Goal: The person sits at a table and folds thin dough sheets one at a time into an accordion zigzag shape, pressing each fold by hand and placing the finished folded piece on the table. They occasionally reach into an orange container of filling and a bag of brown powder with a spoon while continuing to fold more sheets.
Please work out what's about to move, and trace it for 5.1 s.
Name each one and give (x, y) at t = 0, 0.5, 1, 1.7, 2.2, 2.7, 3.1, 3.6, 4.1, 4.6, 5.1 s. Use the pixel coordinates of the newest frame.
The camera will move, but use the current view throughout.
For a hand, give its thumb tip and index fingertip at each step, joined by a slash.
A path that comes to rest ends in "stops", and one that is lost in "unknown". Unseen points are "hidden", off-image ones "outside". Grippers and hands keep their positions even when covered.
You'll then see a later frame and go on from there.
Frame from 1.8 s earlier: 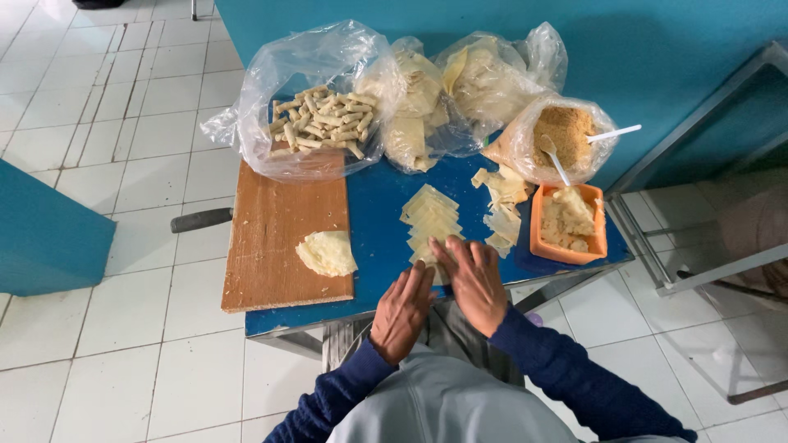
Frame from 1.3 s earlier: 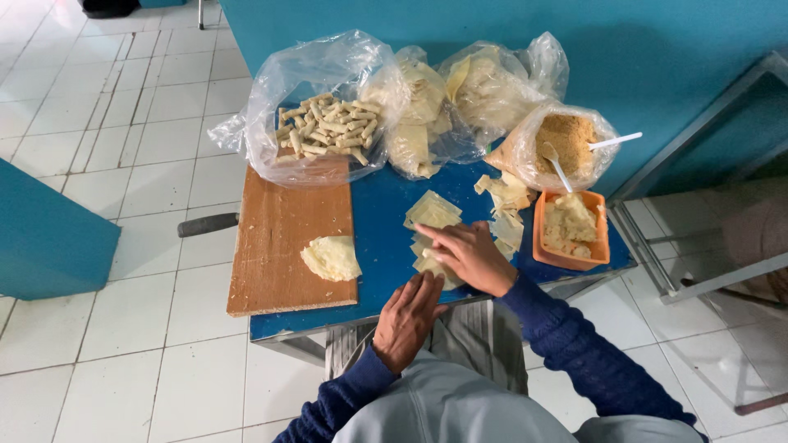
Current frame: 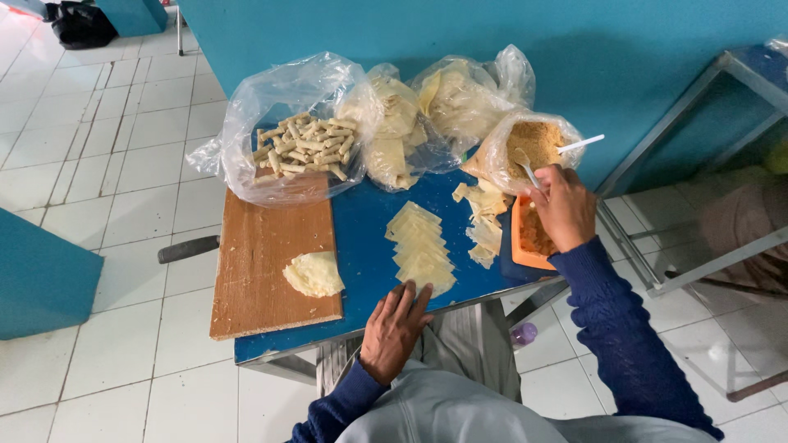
small white plastic spoon: (528, 171) (528, 163) (529, 164) (451, 275) (442, 280) (521, 203) (520, 168) (528, 176) stops
left hand: (430, 316)/(428, 283) (428, 317)/(427, 283) (426, 315)/(427, 284) (408, 293)/(398, 290) (405, 293)/(401, 282) (406, 291)/(398, 283) (404, 288)/(403, 287) (408, 287)/(406, 284) (427, 289)/(415, 275) (421, 276)/(421, 277) (423, 282)/(423, 277)
right hand: (532, 190)/(542, 175) (540, 174)/(541, 167) (543, 176)/(544, 167) (479, 284)/(473, 276) (481, 290)/(471, 277) (547, 219)/(546, 212) (523, 194)/(516, 178) (455, 283)/(460, 274) (450, 292)/(438, 280) (437, 272)/(437, 268) (434, 281)/(433, 272)

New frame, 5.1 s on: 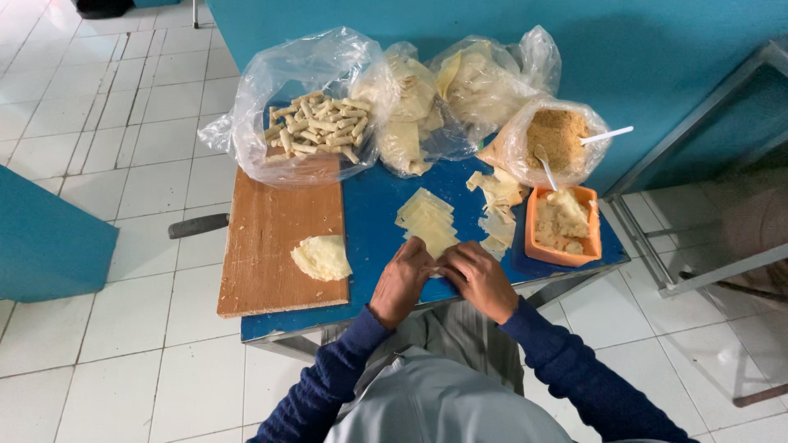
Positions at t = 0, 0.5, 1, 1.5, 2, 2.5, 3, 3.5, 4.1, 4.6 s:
small white plastic spoon: (547, 167) (547, 167) (547, 167) (547, 167) (545, 164) (544, 161) (547, 161) (544, 171) (453, 257) (449, 261)
thin pale dough sheet: (437, 263) (435, 257) (430, 253) (426, 229) hidden hidden hidden hidden hidden hidden
left hand: (431, 270)/(431, 265) (429, 259)/(427, 258) (425, 286)/(426, 267) (442, 298)/(439, 268) (446, 300)/(445, 267) (442, 300)/(443, 266) (440, 300)/(441, 266) (428, 285)/(427, 264) (414, 268)/(404, 260) (408, 264)/(410, 263)
right hand: (442, 270)/(442, 261) (442, 264)/(441, 256) (453, 265)/(431, 238) (423, 244)/(407, 214) (507, 122)/(500, 105) (551, 174)/(556, 159) (560, 170)/(563, 165) (563, 182)/(563, 177) (477, 264)/(473, 257) (481, 270)/(470, 256)

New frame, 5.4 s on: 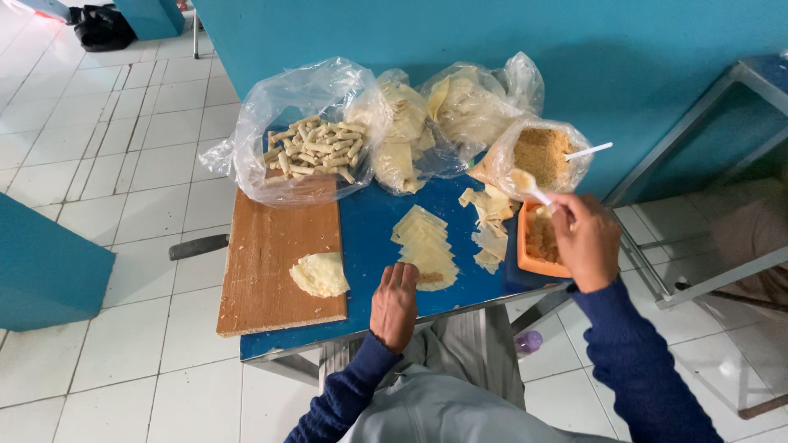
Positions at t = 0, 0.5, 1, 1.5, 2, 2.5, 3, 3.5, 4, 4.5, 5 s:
small white plastic spoon: (533, 190) (535, 174) stops
thin pale dough sheet: (430, 272) (430, 272) (430, 273) (432, 277) (431, 270) (431, 272) (431, 268) (428, 266) (427, 253) (430, 248) (435, 273)
left hand: (407, 284)/(412, 275) (414, 283)/(409, 266) (414, 282)/(409, 263) (425, 278)/(418, 261) (423, 273)/(423, 273) (430, 279)/(430, 275) (425, 270)/(424, 265) (419, 287)/(419, 272) (431, 305)/(428, 277) (425, 282)/(413, 254) (435, 279)/(436, 269)
right hand: (555, 205)/(554, 196) (461, 280)/(460, 269) (458, 277)/(457, 272) (452, 287)/(446, 275) (444, 268)/(446, 264) (438, 277)/(439, 269) (436, 272)/(435, 264) (444, 277)/(432, 258) (438, 260)/(418, 230) (439, 253)/(432, 218) (537, 269)/(543, 247)

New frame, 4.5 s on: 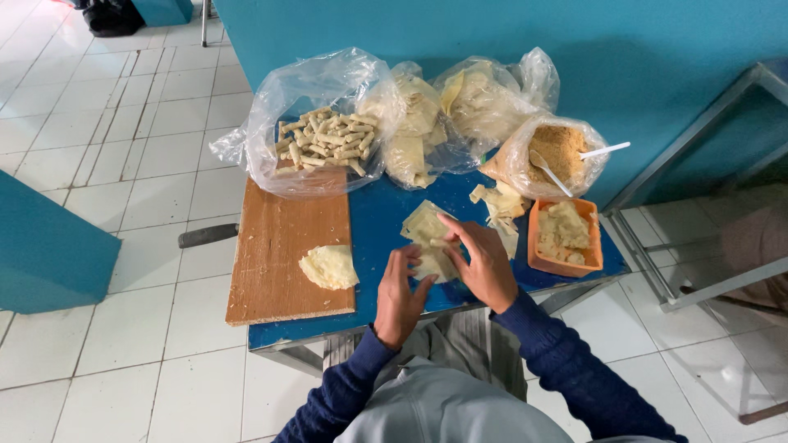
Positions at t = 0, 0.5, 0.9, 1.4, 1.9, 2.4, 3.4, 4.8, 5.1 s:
thin pale dough sheet: (438, 244) (442, 269) (445, 273) (452, 275) (451, 279) (454, 287) (461, 289) hidden hidden
left hand: (432, 278)/(421, 249) (442, 275)/(443, 265) (443, 277)/(444, 268) (448, 278)/(449, 269) (452, 286)/(454, 274) (455, 291)/(456, 281) (454, 294)/(458, 282) (339, 161)/(322, 140) (377, 223)/(379, 204)
right hand: (447, 250)/(441, 213) (545, 268)/(551, 247) (534, 265)/(545, 253) (531, 270)/(537, 256) (467, 296)/(464, 276) (470, 295)/(465, 291) (475, 288)/(477, 264) (535, 227)/(540, 205) (563, 191)/(571, 183)

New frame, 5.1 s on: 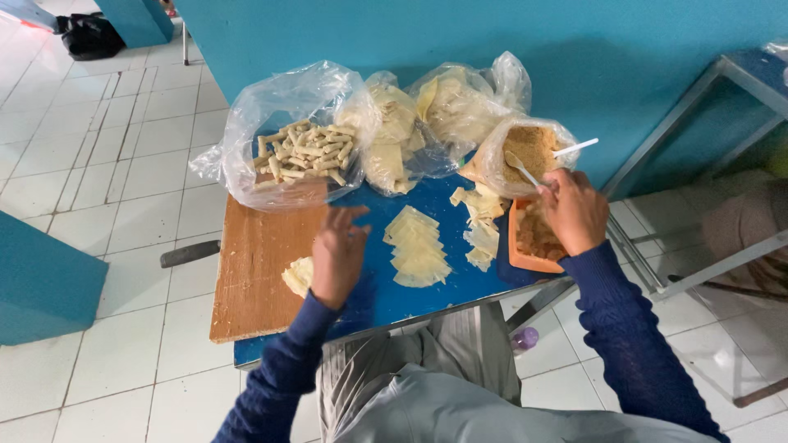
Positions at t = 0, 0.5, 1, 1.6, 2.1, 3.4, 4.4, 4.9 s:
small white plastic spoon: (523, 171) (530, 171) (531, 176) (441, 265) (436, 269) (520, 178) stops
left hand: (362, 231)/(362, 212) (406, 281)/(393, 275) (401, 277)/(399, 273) (406, 278)/(396, 259) (411, 272)/(396, 254) (419, 286)/(414, 261) (423, 291)/(420, 272) (414, 268)/(418, 265)
right hand: (543, 189)/(551, 180) (550, 183)/(549, 180) (553, 191)/(551, 187) (474, 275)/(467, 271) (480, 275)/(469, 264) (534, 178)/(537, 168) (442, 277)/(436, 268) (432, 268)/(429, 263)

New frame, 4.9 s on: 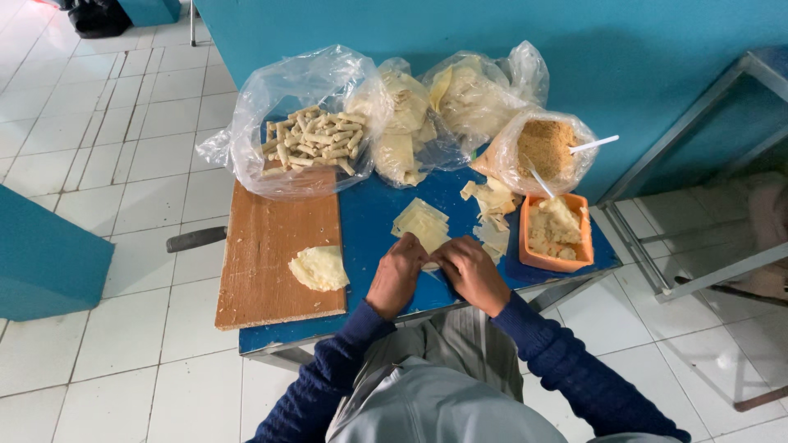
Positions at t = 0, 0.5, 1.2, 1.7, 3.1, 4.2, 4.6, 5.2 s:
small white plastic spoon: (537, 176) (537, 176) (537, 176) (537, 176) (544, 169) (543, 173) (474, 220) (441, 255)
thin pale dough sheet: (430, 263) (427, 260) (429, 254) (431, 228) hidden hidden hidden hidden
left hand: (420, 261)/(424, 258) (421, 259)/(424, 258) (415, 259)/(417, 254) (433, 289)/(434, 262) (421, 257)/(419, 236) (414, 258)/(410, 249) stops
right hand: (438, 262)/(435, 257) (433, 266)/(434, 259) (444, 267)/(434, 251) (450, 238)/(424, 208) (557, 180)/(555, 171) (565, 186)/(560, 179) (503, 230)/(494, 221) (480, 267)/(464, 252)

